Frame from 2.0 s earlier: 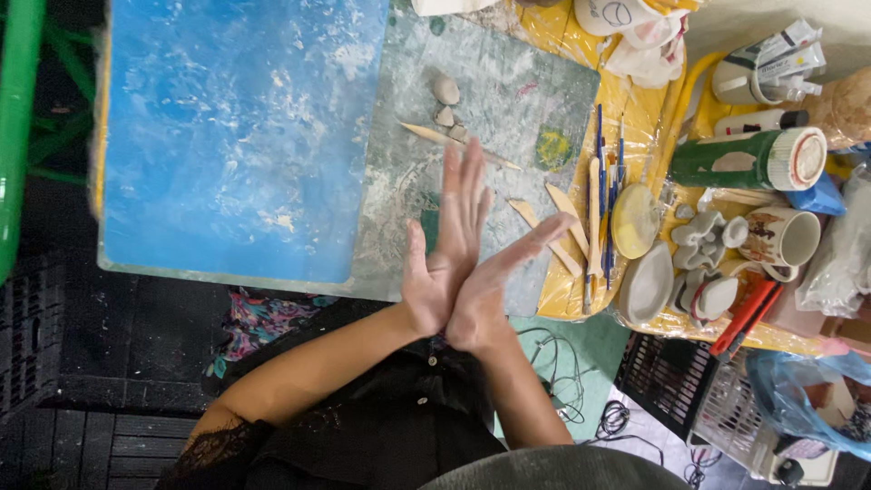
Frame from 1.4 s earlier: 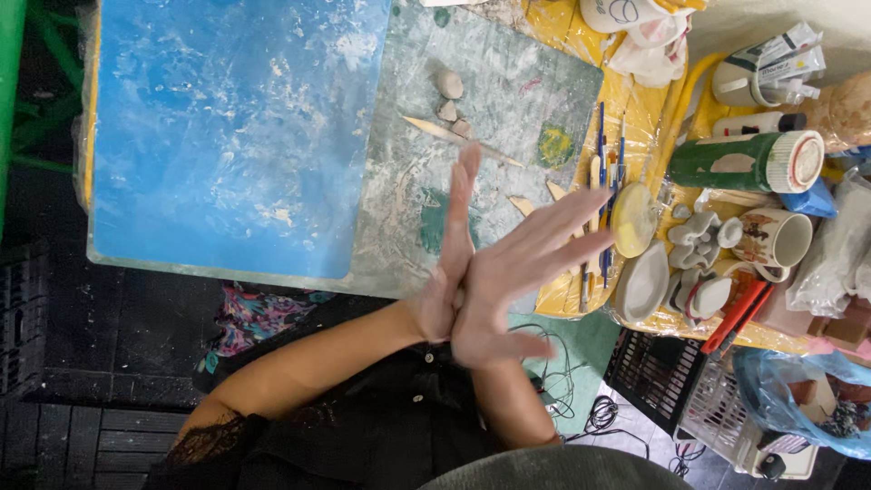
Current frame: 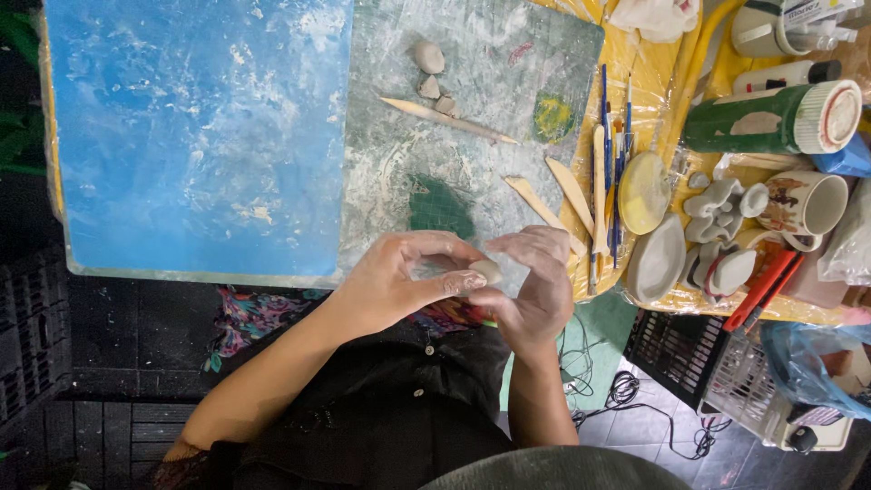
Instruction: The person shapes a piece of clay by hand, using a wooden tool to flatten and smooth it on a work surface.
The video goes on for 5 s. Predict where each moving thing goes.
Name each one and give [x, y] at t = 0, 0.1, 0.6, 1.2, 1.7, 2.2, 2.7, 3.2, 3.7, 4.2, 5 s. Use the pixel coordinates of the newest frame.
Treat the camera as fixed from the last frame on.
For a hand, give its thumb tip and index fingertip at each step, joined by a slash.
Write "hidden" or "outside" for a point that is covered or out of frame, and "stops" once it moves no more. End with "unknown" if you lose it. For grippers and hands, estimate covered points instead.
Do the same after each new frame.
grey clay piece: [483, 272] [481, 270] [468, 272] [464, 262] [462, 251] [452, 258] hidden hidden hidden [432, 200] [432, 200]
double-pointed wooden stick: [448, 120] [448, 120] [448, 120] [448, 120] [448, 120] [448, 120] [448, 120] [448, 120] [448, 120] [430, 173] [425, 211]
left hand: [474, 286]/[483, 270] [470, 280]/[475, 260] [468, 283]/[458, 262] [470, 268]/[454, 263] [468, 268]/[451, 249] [451, 270]/[437, 260] [439, 259]/[443, 210] [459, 277]/[455, 208] [462, 272]/[452, 202] [412, 274]/[387, 200] [402, 278]/[399, 205]
right hand: [464, 295]/[503, 255] [465, 296]/[496, 245] [490, 274]/[470, 254] [477, 262]/[452, 254] [480, 248]/[456, 251] [462, 253]/[466, 248] [446, 212]/[445, 186] [598, 229]/[605, 213] [576, 200]/[590, 183] [478, 189]/[485, 175] [422, 262]/[458, 194]

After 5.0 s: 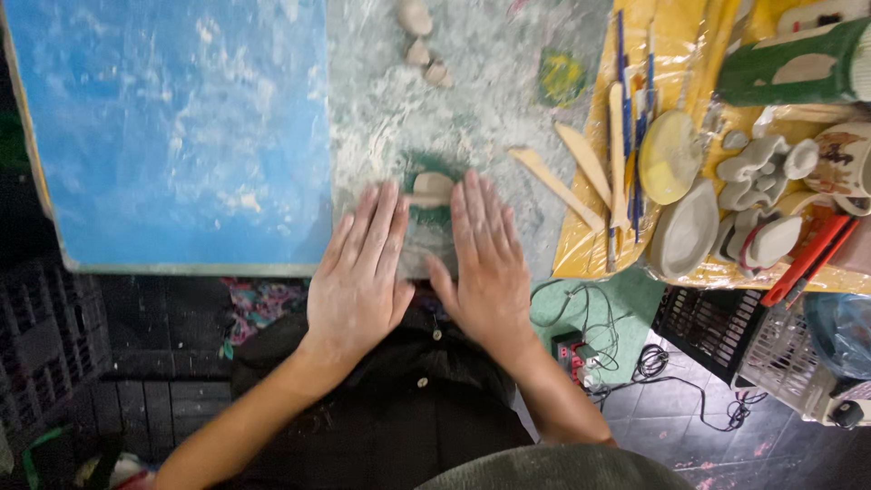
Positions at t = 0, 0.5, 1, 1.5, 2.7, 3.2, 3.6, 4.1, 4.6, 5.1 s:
double-pointed wooden stick: [427, 201] [429, 200] [430, 195] [429, 186] [425, 197] [422, 197] [425, 190] [430, 197] [360, 144] [348, 140]
flat wooden modelling knife: [557, 186] [557, 186] [557, 186] [557, 186] [557, 186] [557, 186] [557, 186] [557, 186] [557, 186] [541, 213]
left hand: [405, 273]/[398, 197] [408, 271]/[402, 195] [407, 267]/[399, 191] [407, 258]/[395, 181] [400, 265]/[391, 188] [397, 267]/[393, 191] [396, 253]/[394, 177] [386, 234]/[396, 180] [331, 198]/[324, 156] [445, 264]/[441, 190]
right hand: [426, 254]/[461, 181] [442, 257]/[464, 180] [447, 256]/[463, 177] [447, 246]/[462, 166] [445, 256]/[456, 179] [446, 255]/[457, 178] [447, 244]/[457, 167] [460, 215]/[465, 176] [535, 201]/[558, 180] [533, 217]/[546, 210]

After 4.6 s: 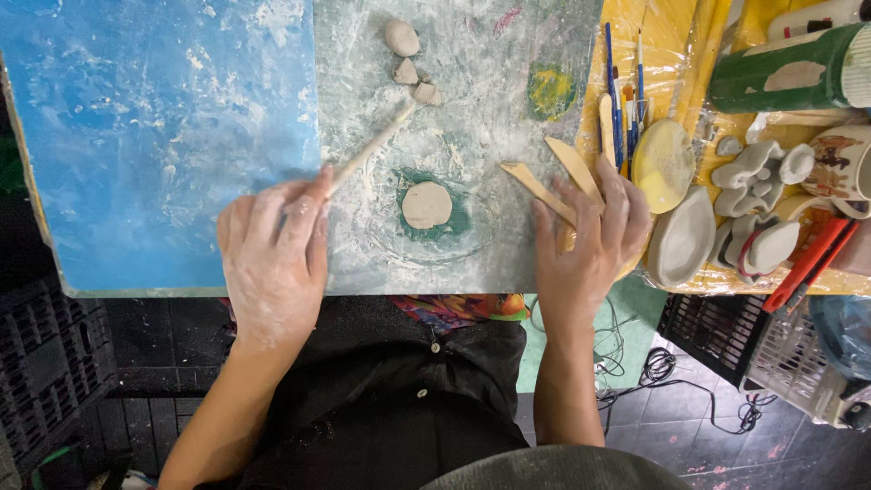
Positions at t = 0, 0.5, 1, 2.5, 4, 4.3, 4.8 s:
flat wooden modelling knife: [547, 197] [537, 218] [507, 248] [488, 200] [488, 140] [489, 253] [469, 261]
left hand: [333, 209]/[325, 168] [446, 270]/[440, 198] [419, 269]/[422, 203] [410, 260]/[404, 187] [397, 241]/[398, 179] [395, 241]/[401, 178] [396, 247]/[406, 182]
right hand: [534, 206]/[556, 185] [533, 222]/[545, 215] [512, 254]/[513, 241] [501, 205]/[490, 189] [502, 167]/[493, 148] [508, 260]/[491, 243] [494, 287]/[464, 254]

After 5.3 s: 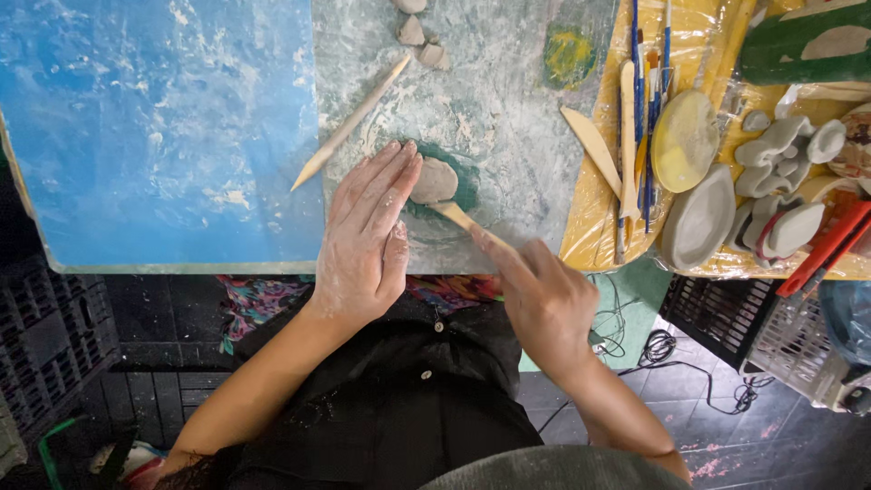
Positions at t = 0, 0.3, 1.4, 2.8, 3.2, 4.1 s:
grey clay piece: [433, 181] [433, 181] [425, 176] [446, 169] [451, 183] [451, 187]
flat wooden modelling knife: [485, 238] [496, 228] [494, 172] [521, 206] [528, 218] [544, 222]
left hand: [398, 226]/[413, 158] [399, 227]/[414, 160] [396, 223]/[409, 155] [449, 215]/[445, 137] [453, 219]/[462, 153] [413, 193]/[435, 160]
right hand: [505, 264]/[479, 227] [521, 242]/[490, 216] [503, 190]/[464, 170] [511, 210]/[489, 197] [524, 220]/[501, 215] [544, 226]/[536, 214]

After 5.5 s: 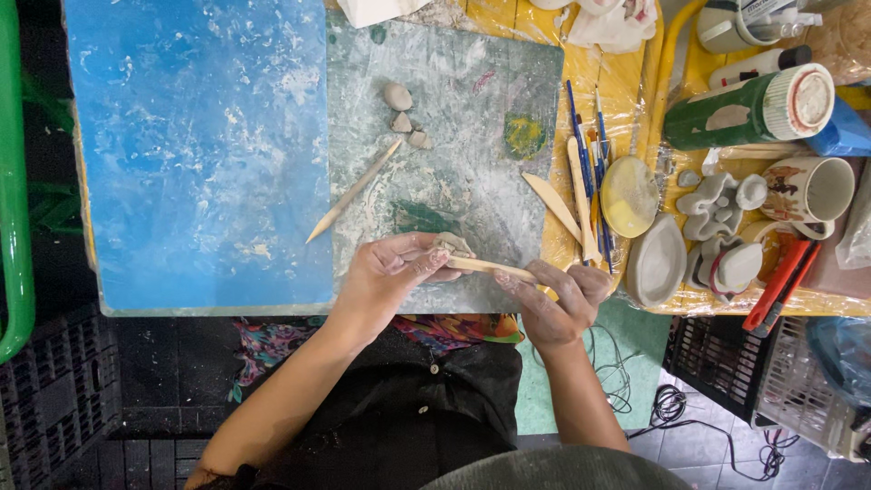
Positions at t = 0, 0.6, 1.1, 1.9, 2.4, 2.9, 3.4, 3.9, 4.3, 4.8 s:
grey clay piece: [449, 249] [424, 237] [440, 250] [416, 225] [451, 133] [447, 155] [439, 163] [436, 136] [443, 141] [451, 146]
flat wooden modelling knife: [501, 269] [529, 264] [486, 265] [575, 219] stops
left hand: [442, 257]/[457, 247] [419, 244]/[436, 236] [433, 249]/[449, 244] [411, 226]/[424, 215] [460, 155]/[443, 118] [447, 150]/[422, 147] [432, 159]/[438, 157] [450, 152]/[442, 62] [455, 165]/[472, 105] [459, 158]/[484, 131]
right hand: [503, 280]/[503, 282] [535, 276]/[536, 275] [497, 266]/[500, 259] [588, 233]/[605, 219] [469, 139]/[451, 128] [469, 149]/[444, 143] [446, 160]/[441, 156] [443, 134]/[443, 79] [427, 175]/[439, 91] [515, 182]/[528, 93]

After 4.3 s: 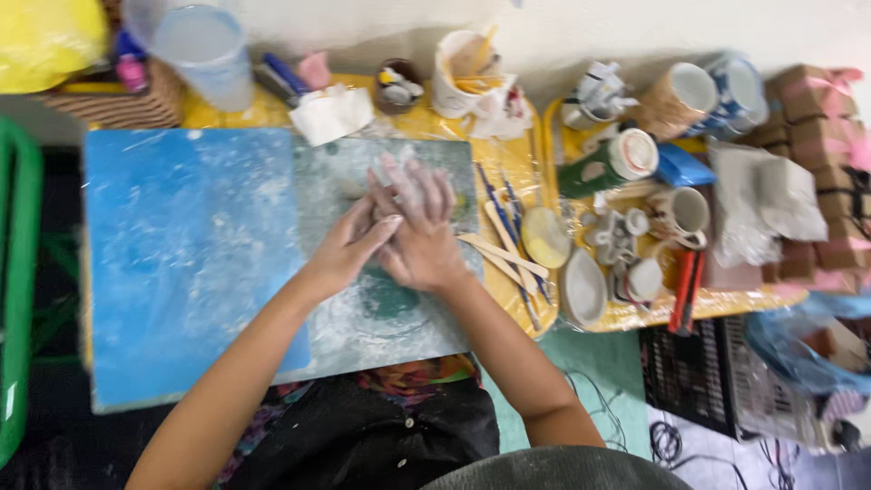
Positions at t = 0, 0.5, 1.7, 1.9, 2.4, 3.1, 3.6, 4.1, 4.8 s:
grey clay piece: [382, 207] [388, 210] [394, 210] [398, 211] [408, 212] [421, 213] [399, 209] [394, 213] [388, 213]
left hand: [394, 223]/[400, 186] [395, 215]/[409, 197] [406, 219]/[401, 192] [399, 219]/[399, 195] [398, 236]/[406, 206] [391, 243]/[378, 164] [390, 215]/[404, 181] [387, 206]/[407, 210] [372, 195]/[415, 176]
right hand: [376, 233]/[374, 176] [436, 223]/[434, 171] [396, 211]/[394, 180] [381, 229]/[391, 167] [417, 211]/[404, 188] [432, 206]/[416, 227] [393, 219]/[390, 207] [395, 214]/[381, 193] [385, 224]/[393, 201]

